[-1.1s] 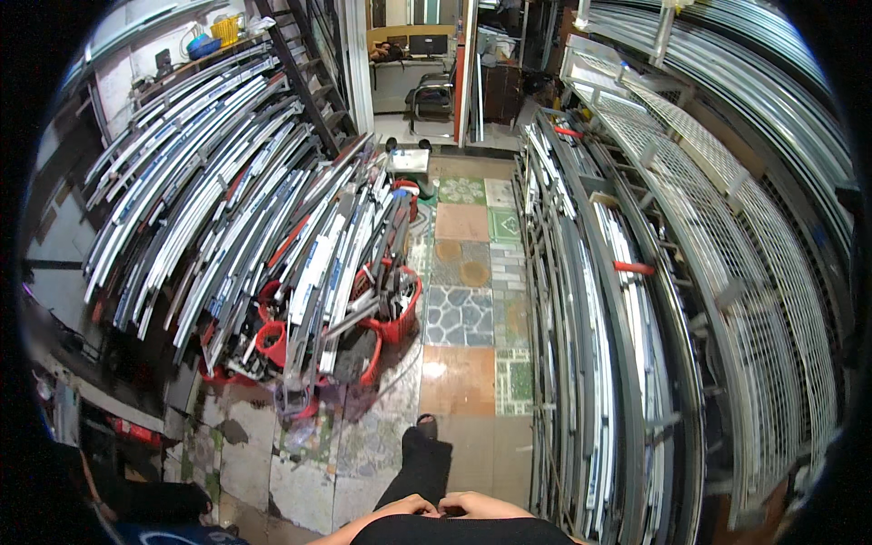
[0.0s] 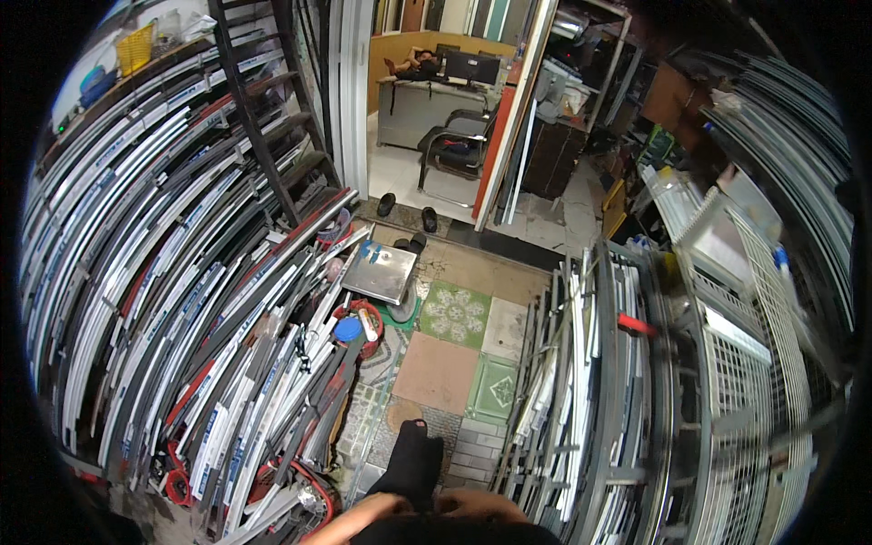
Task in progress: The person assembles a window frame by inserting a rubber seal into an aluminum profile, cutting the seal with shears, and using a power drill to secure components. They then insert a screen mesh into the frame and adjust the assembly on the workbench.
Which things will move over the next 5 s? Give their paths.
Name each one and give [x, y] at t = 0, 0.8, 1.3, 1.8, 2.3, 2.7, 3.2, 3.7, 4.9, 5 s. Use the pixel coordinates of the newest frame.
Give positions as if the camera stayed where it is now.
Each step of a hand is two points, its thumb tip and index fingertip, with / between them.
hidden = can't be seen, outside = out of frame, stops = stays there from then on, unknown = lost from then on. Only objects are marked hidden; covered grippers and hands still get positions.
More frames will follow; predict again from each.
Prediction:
black waist bag with straps: hidden hidden hidden [508, 105] [474, 83] [445, 72] [429, 62] [423, 51] [422, 61] [422, 63]
left hand: [407, 517]/[409, 514] [432, 216]/[431, 224] [466, 203]/[462, 207] [462, 165]/[457, 168] [442, 168]/[435, 172] [404, 168]/[397, 174] [422, 93]/[424, 95] [409, 94]/[408, 103] [412, 69]/[408, 72] [412, 70]/[409, 73]
right hand: [437, 517]/[437, 511] [529, 223]/[524, 229] [587, 119]/[583, 117] [546, 71]/[542, 69] [507, 54]/[506, 53] [479, 34]/[477, 33] [453, 22]/[455, 24] [449, 20]/[450, 22] [444, 51]/[446, 49] [442, 53]/[443, 52]

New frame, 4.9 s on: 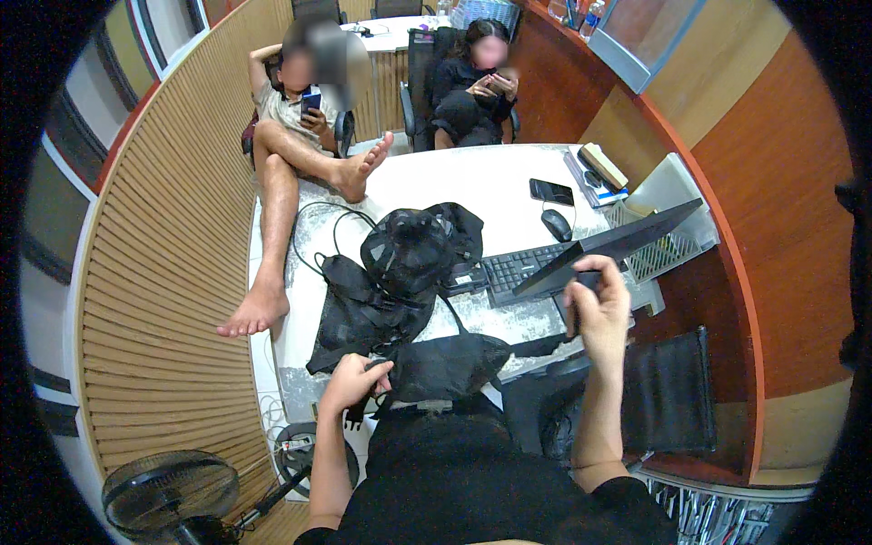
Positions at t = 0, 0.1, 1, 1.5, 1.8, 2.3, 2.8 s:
black waist bag with straps: [447, 368] [445, 363] [449, 364] [445, 333] stops
strip of beige tape: hidden hidden hidden [439, 421] [418, 440] [455, 432] [497, 421]
left hand: [390, 365]/[385, 384] [388, 357]/[384, 378] [423, 403]/[405, 352] [422, 354]/[402, 335] [422, 353]/[401, 335] [423, 339]/[400, 332] [421, 346]/[404, 336]
right hand: [572, 285]/[578, 265] [547, 287]/[549, 270] [484, 372]/[488, 362] [480, 415]/[489, 417] [422, 443]/[424, 431] [424, 452]/[435, 435] [511, 410]/[511, 403]

